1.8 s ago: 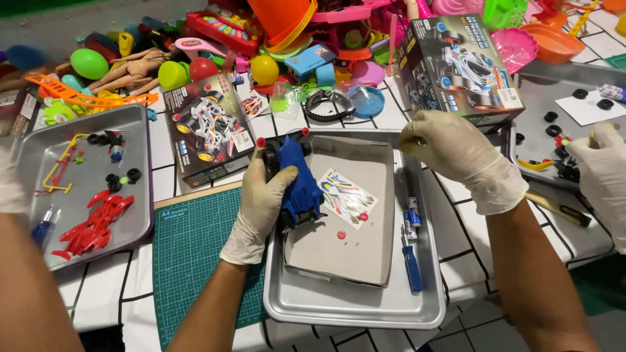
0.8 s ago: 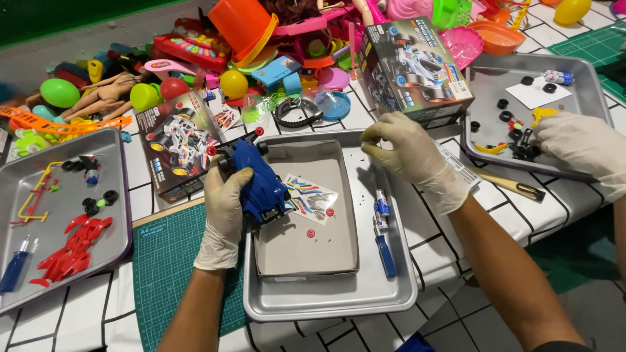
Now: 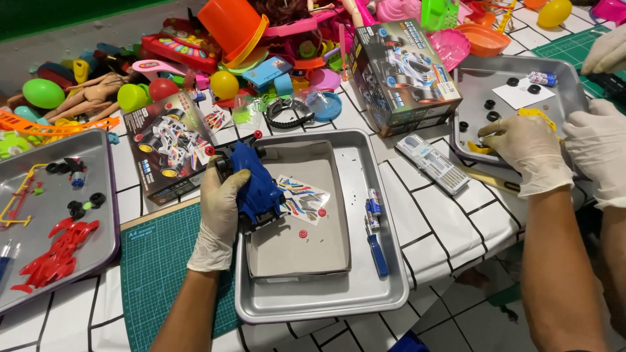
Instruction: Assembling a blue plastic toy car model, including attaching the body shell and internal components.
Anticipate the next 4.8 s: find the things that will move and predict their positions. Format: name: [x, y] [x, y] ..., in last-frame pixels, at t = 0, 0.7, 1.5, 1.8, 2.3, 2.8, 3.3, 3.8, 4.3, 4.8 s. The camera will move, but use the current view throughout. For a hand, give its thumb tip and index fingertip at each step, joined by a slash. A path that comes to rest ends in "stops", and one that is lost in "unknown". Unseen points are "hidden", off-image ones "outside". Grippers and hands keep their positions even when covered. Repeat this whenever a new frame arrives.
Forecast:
blue toy car: [253, 186] [254, 186] [252, 181] [253, 183] [248, 183] [250, 182] [247, 178] [267, 182] [262, 186] [266, 190]
tiny metal screw: [308, 242] [308, 242] hidden hidden hidden hidden [291, 219] [287, 184] [253, 128] [260, 142]
left hand: [245, 170]/[241, 159] [260, 173]/[248, 160] [254, 167]/[238, 153] [254, 167]/[238, 152] [247, 165]/[235, 151] [234, 163]/[229, 151] [234, 162]/[225, 144] [256, 173]/[242, 158] [259, 175]/[245, 136] [264, 180]/[252, 141]
right hand: [486, 140]/[481, 135] [300, 161]/[296, 158] [299, 227]/[289, 226] [308, 235]/[288, 231] [308, 232]/[292, 227] [305, 245]/[302, 240] [298, 215]/[294, 216] [297, 181]/[290, 179] [258, 128]/[257, 115] [268, 144]/[268, 136]

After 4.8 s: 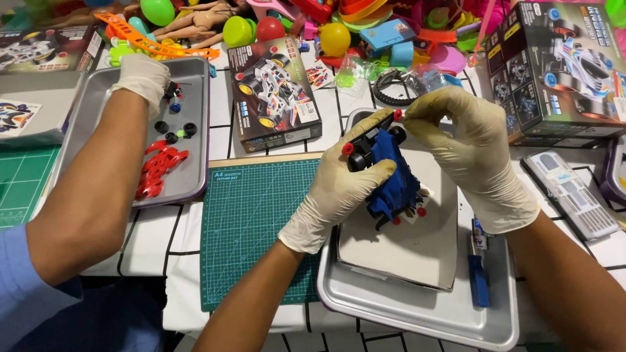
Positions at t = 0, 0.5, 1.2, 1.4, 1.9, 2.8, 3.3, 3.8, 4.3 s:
blue toy car: [390, 174] [392, 175] [392, 173] [392, 171] [392, 171] [395, 161] stops
left hand: [395, 163]/[389, 113] [395, 164]/[391, 113] [390, 170]/[394, 114] [389, 170]/[394, 114] [389, 171]/[396, 115] [395, 172]/[404, 119] stops
right hand: [406, 122]/[414, 113] [406, 112]/[418, 105] [409, 114]/[420, 111] [408, 114]/[419, 113] [413, 112]/[418, 115] [425, 121]/[427, 107] [430, 120]/[426, 106] stops

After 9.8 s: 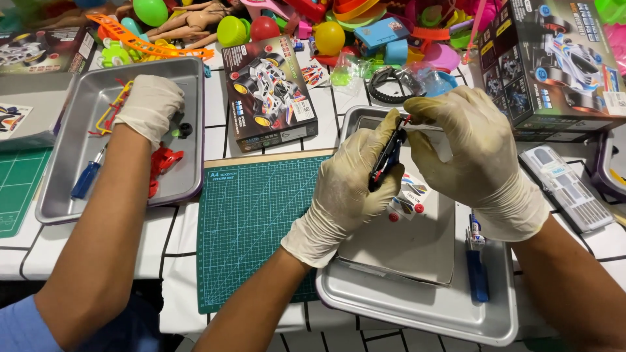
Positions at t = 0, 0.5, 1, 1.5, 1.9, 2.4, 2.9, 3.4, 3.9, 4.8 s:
blue toy car: [388, 156] [390, 158] [393, 160] [393, 160] [394, 160] [379, 148] [365, 152] [370, 150] [379, 156] [381, 155]
tiny metal screw: hidden hidden hidden hidden hidden hidden hidden [392, 201] [386, 160] [384, 163]
left hand: [390, 164]/[392, 113] [397, 165]/[394, 114] [398, 165]/[399, 115] [396, 168]/[397, 116] [397, 166]/[400, 116] [389, 157]/[375, 106] [374, 145]/[355, 106] [376, 149]/[359, 92] [393, 169]/[394, 111] [387, 163]/[386, 109]
right hand: [417, 121]/[414, 107] [418, 112]/[419, 106] [421, 116]/[420, 108] [421, 114]/[420, 109] [422, 120]/[428, 99] [407, 121]/[416, 109] [412, 247]/[425, 228] [398, 201]/[399, 202] [394, 155]/[399, 151] [396, 156]/[394, 158]

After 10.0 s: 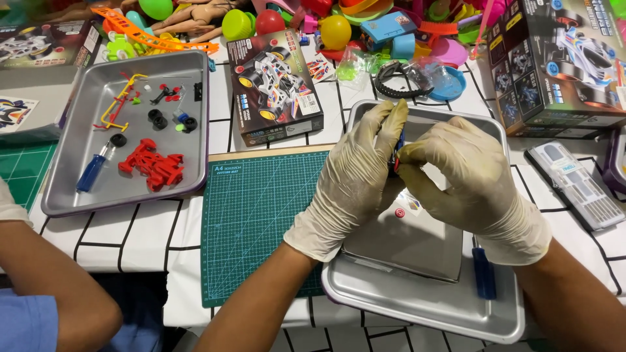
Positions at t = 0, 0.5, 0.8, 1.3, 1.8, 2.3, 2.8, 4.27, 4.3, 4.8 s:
blue toy car: [398, 150] [397, 150] [400, 152] [388, 143] [375, 142] [367, 144] [372, 135] [391, 118] [391, 121] [413, 176]
left hand: [403, 160]/[404, 104] [405, 159]/[403, 105] [408, 157]/[405, 106] [396, 152]/[388, 98] [372, 132]/[356, 89] [368, 129]/[351, 91] [360, 121]/[349, 93] [321, 110]/[349, 94] [320, 110]/[350, 95] [408, 171]/[412, 139]
right hand: [403, 153]/[405, 157] [404, 151]/[407, 154] [408, 154]/[408, 162] [425, 121]/[431, 123] [389, 167]/[394, 117] [371, 190]/[375, 119] [389, 162]/[378, 113] [429, 111]/[425, 79] [430, 109]/[427, 77] [417, 142]/[414, 91]

